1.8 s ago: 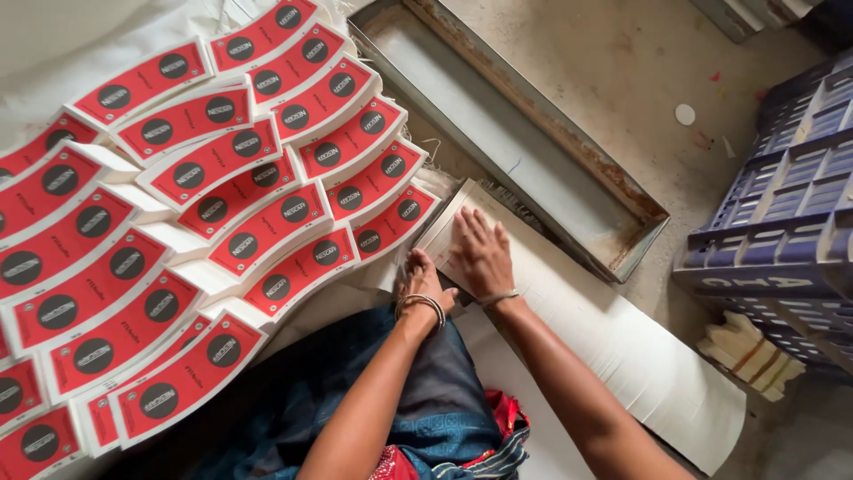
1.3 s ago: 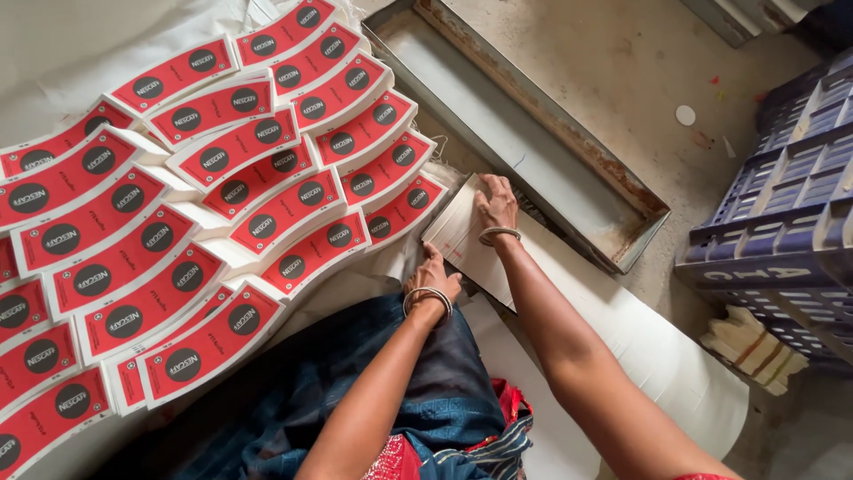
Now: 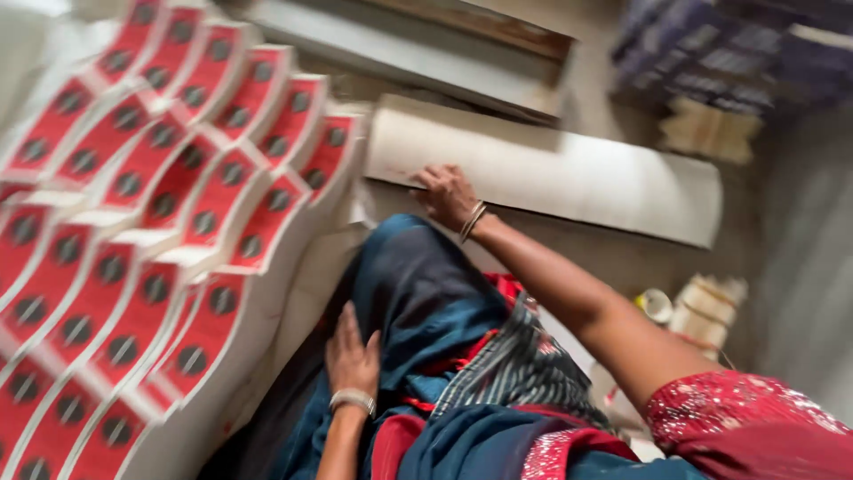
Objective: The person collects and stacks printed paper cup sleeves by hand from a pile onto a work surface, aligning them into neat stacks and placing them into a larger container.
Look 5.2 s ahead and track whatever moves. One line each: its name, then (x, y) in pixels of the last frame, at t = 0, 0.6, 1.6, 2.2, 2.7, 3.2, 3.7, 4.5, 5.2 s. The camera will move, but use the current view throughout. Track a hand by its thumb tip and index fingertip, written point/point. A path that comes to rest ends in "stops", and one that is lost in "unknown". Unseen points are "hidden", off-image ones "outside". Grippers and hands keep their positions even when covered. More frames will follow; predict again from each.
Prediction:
long rusty metal tray: (416, 48) (439, 44) (573, 231) (575, 212) (563, 209) stops
bundle of red cup sleeves: hidden hidden hidden hidden hidden hidden (166, 153) (166, 153) (150, 160)
left hand: (376, 334)/(348, 305) (383, 342)/(352, 313) (377, 377)/(347, 349) (370, 378)/(336, 352) (389, 378)/(362, 352) (259, 382)/(264, 363) (135, 159)/(121, 150) (119, 196)/(79, 179) (110, 204)/(84, 182)
right hand: (416, 193)/(413, 173) (419, 97)/(424, 80) (548, 288)/(561, 282) (549, 245)/(557, 246) (554, 273)/(565, 250) (296, 151)/(288, 133) (219, 150)/(231, 127) (160, 116)/(172, 102) (154, 139)/(171, 126)

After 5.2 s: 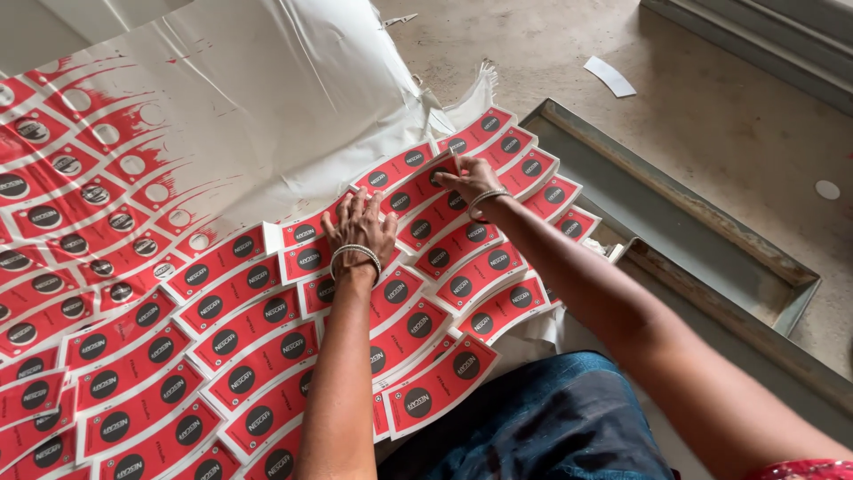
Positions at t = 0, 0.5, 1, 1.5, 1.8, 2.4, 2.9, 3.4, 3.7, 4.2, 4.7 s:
bundle of red cup sleeves: (417, 191) (562, 291) outside outside outside outside outside outside (332, 469) (270, 427) (290, 441)
left hand: (388, 212)/(375, 191) (481, 243)/(456, 208) (501, 461)/(512, 439) outside outside outside outside/(542, 446) outside/(434, 444) (294, 456)/(305, 444) (247, 388)/(226, 380) outside
right hand: (435, 178)/(443, 173) (593, 276)/(592, 252) (554, 462)/(530, 419) outside outside outside (587, 458)/(557, 394) outside outside (528, 443)/(516, 418) (549, 353)/(551, 348)

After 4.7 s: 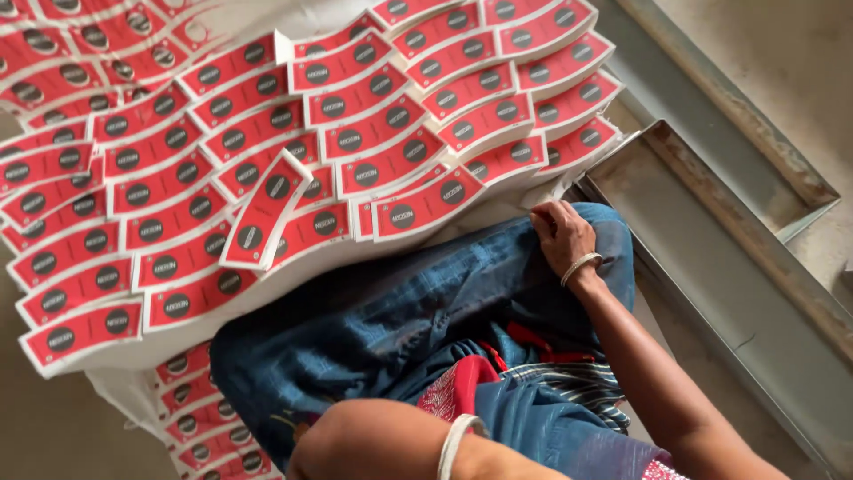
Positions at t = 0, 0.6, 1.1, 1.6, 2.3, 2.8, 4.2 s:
small stack of red cup sleeves: (565, 63) (565, 63) (565, 63) (581, 76) (614, 116) (662, 172) (248, 190)
left hand: (514, 385)/(495, 376) (645, 417)/(640, 406) (653, 318)/(659, 307) (583, 81)/(601, 55) (535, 112)/(569, 83) (586, 202)/(598, 178) (295, 208)/(255, 181)
right hand: (532, 215)/(536, 211) (534, 217)/(536, 212) (597, 97)/(609, 94) (578, 108)/(589, 115) (617, 138)/(622, 129) (663, 196)/(645, 150) (371, 105)/(364, 54)

